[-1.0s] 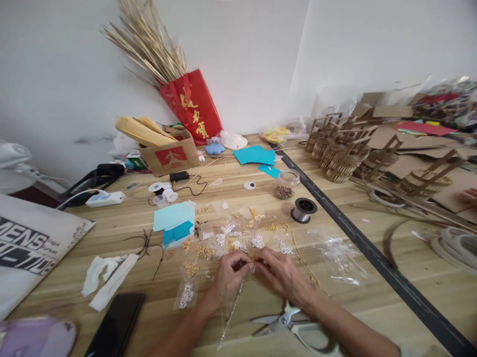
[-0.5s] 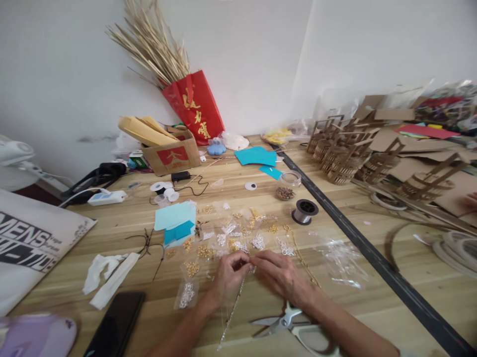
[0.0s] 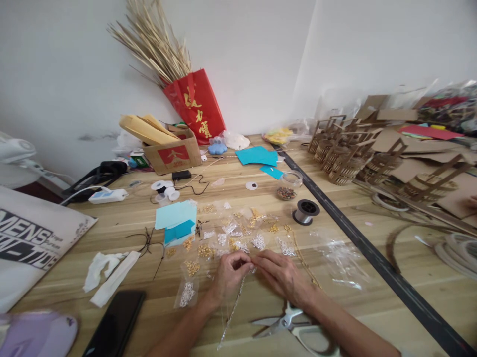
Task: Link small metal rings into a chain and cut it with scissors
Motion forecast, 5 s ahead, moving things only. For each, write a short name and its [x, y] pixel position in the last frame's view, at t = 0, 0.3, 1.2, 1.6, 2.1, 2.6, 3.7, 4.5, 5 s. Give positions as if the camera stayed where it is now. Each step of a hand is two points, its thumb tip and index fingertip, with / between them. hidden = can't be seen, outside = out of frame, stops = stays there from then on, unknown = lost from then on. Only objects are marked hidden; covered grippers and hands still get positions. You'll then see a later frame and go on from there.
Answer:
right hand: [259, 270]/[249, 264] [259, 270]/[249, 266] [258, 270]/[247, 264] [259, 268]/[248, 266] [257, 264]/[251, 263] [258, 263]/[253, 265] [257, 262]/[258, 269] stops

